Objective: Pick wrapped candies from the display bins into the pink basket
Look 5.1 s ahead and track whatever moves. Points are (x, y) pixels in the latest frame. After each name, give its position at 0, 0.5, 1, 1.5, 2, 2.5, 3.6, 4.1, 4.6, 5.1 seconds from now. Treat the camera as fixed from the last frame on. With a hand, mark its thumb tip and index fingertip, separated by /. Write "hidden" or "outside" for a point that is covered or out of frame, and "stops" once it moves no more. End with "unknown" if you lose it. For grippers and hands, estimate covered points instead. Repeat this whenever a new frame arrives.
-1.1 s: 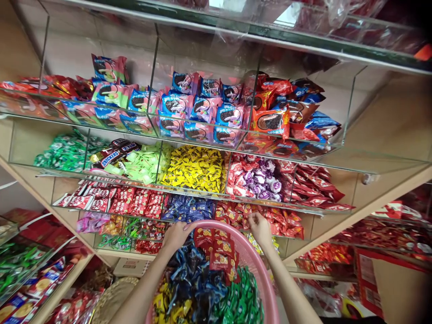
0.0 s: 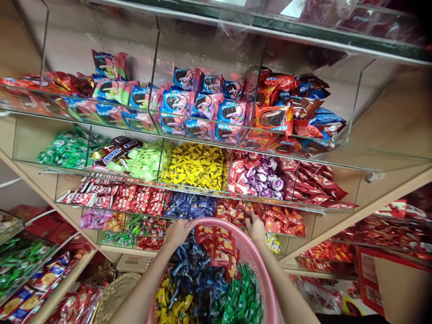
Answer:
red candy packet: hidden hidden hidden (231, 244) (223, 246) (217, 248) hidden hidden hidden hidden
red candy packet: hidden hidden hidden hidden hidden hidden hidden hidden (238, 216) (245, 247)
right hand: (248, 218)/(246, 214) (250, 219)/(248, 215) (256, 224)/(253, 222) (230, 248)/(233, 232) (220, 255)/(221, 246) (215, 250)/(215, 243) (221, 217)/(225, 216) (221, 215)/(225, 216) (235, 215)/(237, 218) (255, 256)/(258, 262)

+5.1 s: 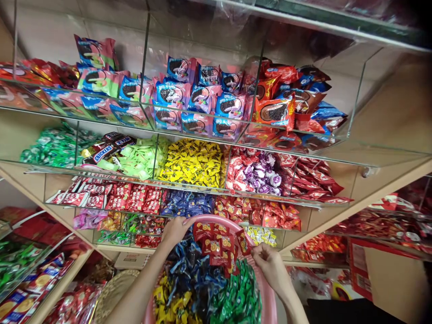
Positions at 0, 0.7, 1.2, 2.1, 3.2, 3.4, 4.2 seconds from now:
red candy packet: (243, 243) (242, 250) (241, 252) (241, 252) hidden hidden hidden
red candy packet: hidden hidden hidden (241, 219) (240, 261) (241, 263) (238, 261)
right hand: (253, 252)/(256, 258) (252, 250)/(251, 254) (234, 217)/(234, 221) (243, 215)/(245, 219) (241, 257)/(244, 264) (243, 253)/(246, 264) (233, 213)/(231, 203)

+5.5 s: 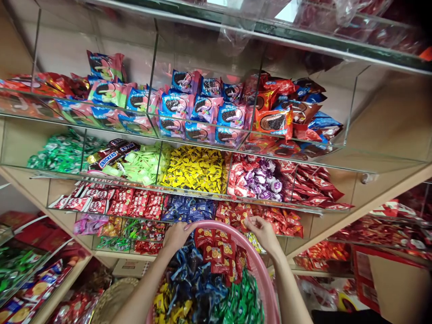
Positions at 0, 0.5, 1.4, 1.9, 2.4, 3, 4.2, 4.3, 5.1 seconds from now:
red candy packet: (244, 221) (241, 242) (241, 252) hidden hidden hidden hidden hidden hidden
right hand: (246, 221)/(248, 224) (246, 247)/(249, 251) (244, 229)/(246, 234) (220, 210)/(228, 215) unknown

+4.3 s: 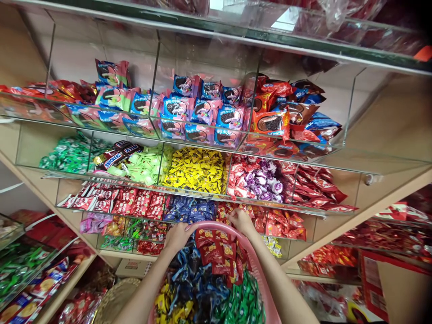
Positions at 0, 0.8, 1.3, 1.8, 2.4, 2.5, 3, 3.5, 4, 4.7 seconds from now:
red candy packet: hidden (225, 216) (230, 233) (231, 253) (231, 254) (231, 254) (232, 253) (232, 253) (232, 253) hidden
red candy packet: hidden hidden hidden hidden hidden hidden hidden hidden (235, 216) (225, 237)
right hand: (228, 214)/(232, 218) (221, 217)/(228, 216) (232, 239)/(233, 235) (236, 260)/(232, 248) (240, 260)/(234, 248) (238, 261)/(233, 247) (237, 219)/(237, 222) (223, 221)/(228, 223) (231, 221)/(235, 212) (227, 244)/(226, 233)

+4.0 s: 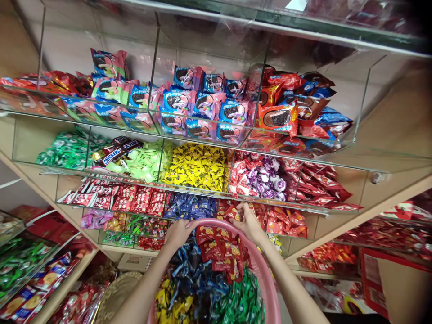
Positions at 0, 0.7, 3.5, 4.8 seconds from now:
red candy packet: (236, 214) (226, 234) (229, 235) hidden
right hand: (233, 219)/(237, 210) (228, 241)/(227, 231) (239, 215)/(245, 218) (223, 232)/(228, 242)

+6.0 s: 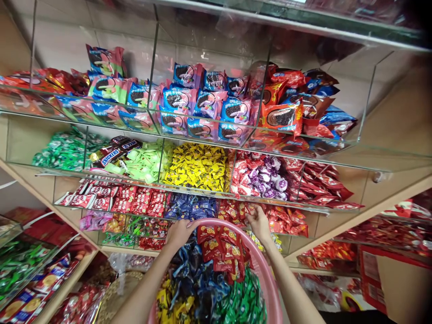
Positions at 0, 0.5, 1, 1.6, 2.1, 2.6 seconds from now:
red candy packet: (248, 212) (249, 221) (234, 224) (216, 226) (205, 231) (204, 231)
right hand: (246, 213)/(250, 206) (251, 220)/(251, 220) unknown

